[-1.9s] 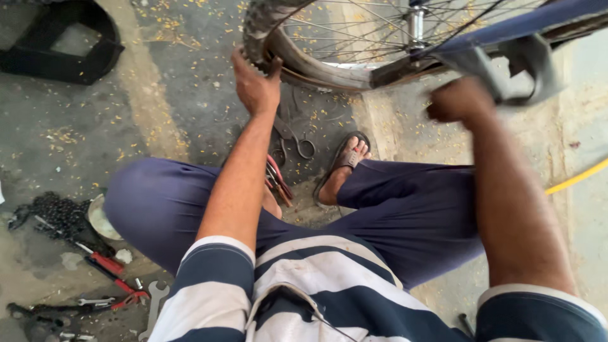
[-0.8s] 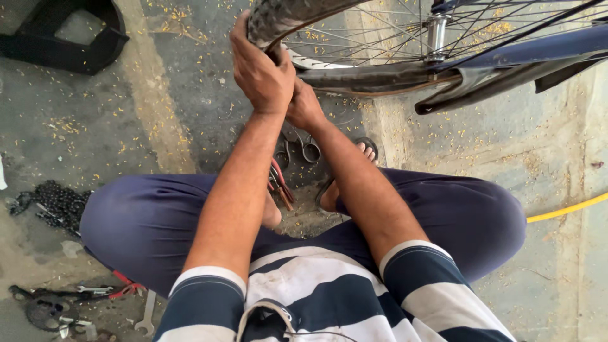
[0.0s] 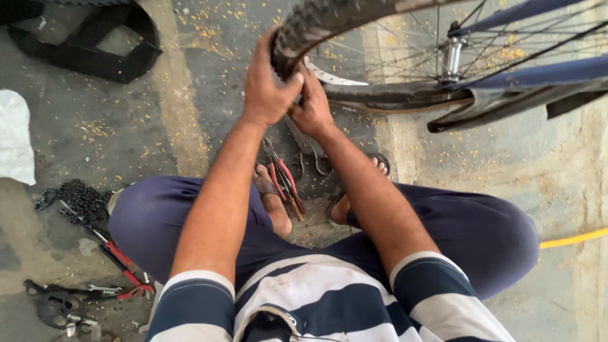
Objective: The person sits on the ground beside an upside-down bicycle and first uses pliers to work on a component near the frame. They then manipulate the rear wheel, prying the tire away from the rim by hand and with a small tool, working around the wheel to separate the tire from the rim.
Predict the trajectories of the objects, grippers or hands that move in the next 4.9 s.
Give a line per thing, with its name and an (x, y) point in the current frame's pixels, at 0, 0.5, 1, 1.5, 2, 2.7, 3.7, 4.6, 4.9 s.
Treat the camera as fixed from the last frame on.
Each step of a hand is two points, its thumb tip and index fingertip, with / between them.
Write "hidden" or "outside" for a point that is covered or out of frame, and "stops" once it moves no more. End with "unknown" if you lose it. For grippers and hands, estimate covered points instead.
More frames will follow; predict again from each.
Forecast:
bicycle wheel with knobby tire: (423, 46) (428, 59) (430, 66) (431, 64) (432, 62) (432, 57) (455, 46) (500, 44) (511, 52)
black rubber inner tube: (409, 96) (401, 100) (400, 95) (402, 98) (489, 130) (430, 110) (441, 113) outside outside
left hand: (295, 70)/(276, 29) (262, 66)/(275, 49) (296, 84)/(310, 88) (261, 89)/(266, 88) (378, 128)/(387, 109) (321, 100)/(298, 93) (295, 67)/(288, 31) (374, 21)/(316, 12) (539, 11)/outside
right hand: (284, 97)/(293, 64) (299, 96)/(311, 102) (284, 82)/(293, 90) (348, 110)/(359, 108) (531, 141)/(528, 135) (368, 117)/(381, 101) (300, 113)/(306, 83) (513, 48)/(479, 66) (494, 54)/(463, 66)

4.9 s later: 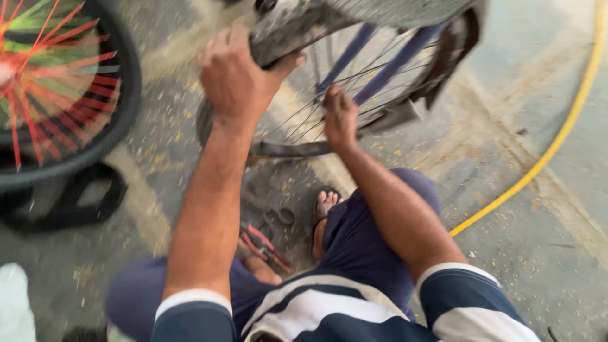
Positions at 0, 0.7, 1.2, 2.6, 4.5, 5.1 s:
bicycle wheel with knobby tire: (328, 81) (316, 102) (318, 91) (323, 98) (327, 94) (333, 89)
black rubber inner tube: (394, 117) (242, 170) (297, 165) (306, 166) (273, 182) (246, 167)
left hand: (304, 59)/(247, 35) (232, 143)/(192, 132) (240, 158)/(205, 140) (242, 160)/(214, 150) (271, 76)/(249, 58) (233, 128)/(206, 123)
right hand: (336, 85)/(328, 100) (297, 131)/(313, 107) (237, 166)/(226, 144) (237, 187)/(232, 165) (362, 74)/(351, 100) (253, 153)/(272, 124)

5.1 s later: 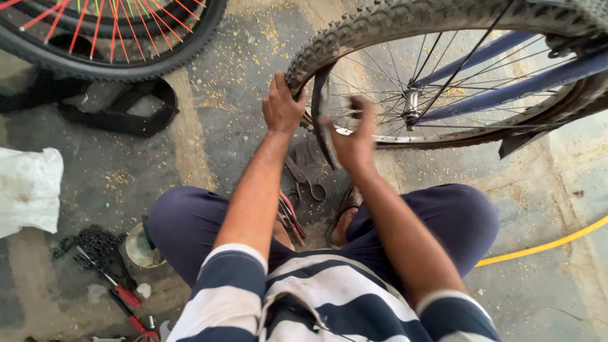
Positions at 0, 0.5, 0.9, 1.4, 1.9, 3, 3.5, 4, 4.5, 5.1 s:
bicycle wheel with knobby tire: (418, 85) (412, 88) (411, 91) (407, 95) (407, 100) (406, 105) (408, 103) (410, 111) (405, 109) (410, 114)
black rubber inner tube: (323, 133) (317, 134) (318, 134) (314, 125) (310, 136) (324, 139) (323, 128) (315, 138) (335, 139) (335, 143)
left hand: (306, 91)/(284, 76) (302, 112)/(282, 82) (304, 118)/(284, 86) (306, 119)/(283, 87) (302, 125)/(280, 93) (304, 124)/(276, 118) (311, 126)/(294, 123) (308, 136)/(293, 128) (304, 122)/(277, 114) (301, 128)/(281, 121)
right hand: (324, 121)/(354, 99) (315, 114)/(323, 90) (310, 113)/(313, 94) (314, 130)/(317, 113) (296, 149)/(295, 123) (322, 141)/(323, 131) (327, 143)/(335, 125) (323, 145)/(322, 137) (327, 153)/(334, 131) (348, 167)/(349, 144)

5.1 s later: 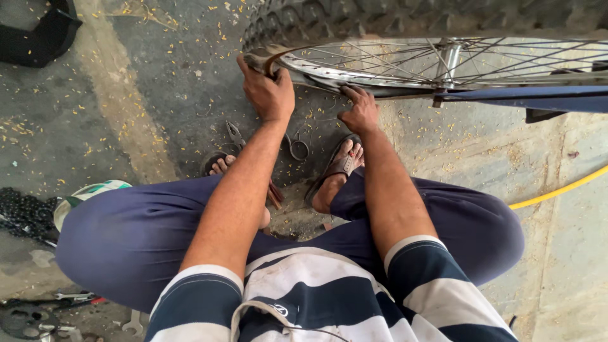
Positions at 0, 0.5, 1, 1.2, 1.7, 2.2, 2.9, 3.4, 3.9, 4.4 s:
bicycle wheel with knobby tire: (432, 55) (433, 57) (438, 43) (443, 30) (473, 45) (462, 63) (486, 73) (501, 79) (488, 72) (494, 77)
black rubber inner tube: (323, 85) (330, 86) (343, 85) (339, 83) hidden hidden hidden hidden hidden hidden
left hand: (277, 65)/(246, 52) (281, 67)/(251, 54) (299, 53)/(249, 2) (314, 57)/outside (317, 70)/(291, 17) (309, 87)/(304, 43) (470, 67)/outside (486, 68)/outside (590, 34)/outside (371, 48)/outside
right hand: (335, 115)/(341, 82) (315, 118)/(332, 81) (335, 112)/(350, 85) (327, 107)/(350, 77) (365, 67)/(383, 51) (392, 41)/(379, 24) (325, 72)/(362, 22) (307, 81)/(356, 17) (302, 88)/(335, 35) (447, 97)/(507, 88)

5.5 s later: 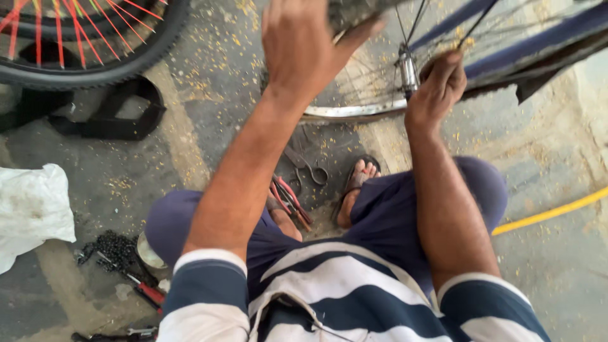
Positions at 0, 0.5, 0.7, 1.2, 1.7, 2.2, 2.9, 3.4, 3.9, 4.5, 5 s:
bicycle wheel with knobby tire: (407, 62) (405, 47) (404, 51) (401, 55) (407, 51) (414, 45) (400, 50) (398, 50) (409, 48) (415, 41) (401, 44)
left hand: (372, 33)/(322, 3) (326, 48)/(293, 17) (297, 67)/(274, 51) (274, 83)/(272, 65) unknown
right hand: (456, 57)/(432, 79) (455, 52)/(425, 73) (456, 54)/(425, 74) (451, 61)/(425, 77) (453, 50)/(430, 74) (433, 52)/(411, 73) (440, 54)/(411, 76) (437, 64)/(411, 77) (467, 49)/(440, 73) (427, 59)/(406, 81) (433, 59)/(406, 81)

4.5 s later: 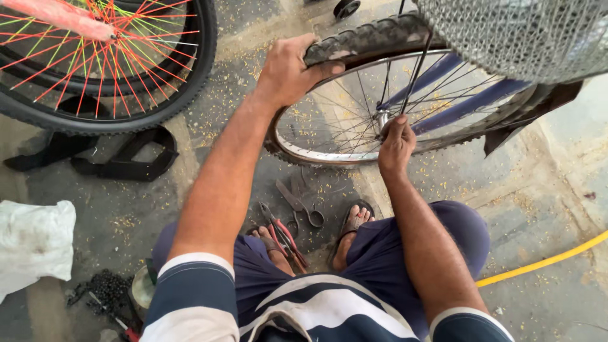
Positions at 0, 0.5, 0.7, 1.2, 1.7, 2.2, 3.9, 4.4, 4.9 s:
bicycle wheel with knobby tire: (389, 105) (384, 107) (385, 105) (398, 107) (393, 107) (390, 110) hidden (382, 124) (382, 124)
small metal prying tool: hidden hidden hidden hidden hidden hidden (292, 250) (312, 254) (307, 185)
left hand: (343, 70)/(323, 48) (298, 101)/(283, 86) (283, 122)/(269, 111) (356, 75)/(330, 53) (327, 88)/(301, 76) (327, 87)/(306, 79) unknown
right hand: (404, 118)/(389, 136) (408, 118)/(389, 136) (409, 118)/(391, 136) (414, 118)/(400, 130) (381, 131)/(393, 124) (303, 114)/(290, 108) (303, 266)/(294, 262) (313, 264)/(315, 261) (320, 203)/(321, 197)

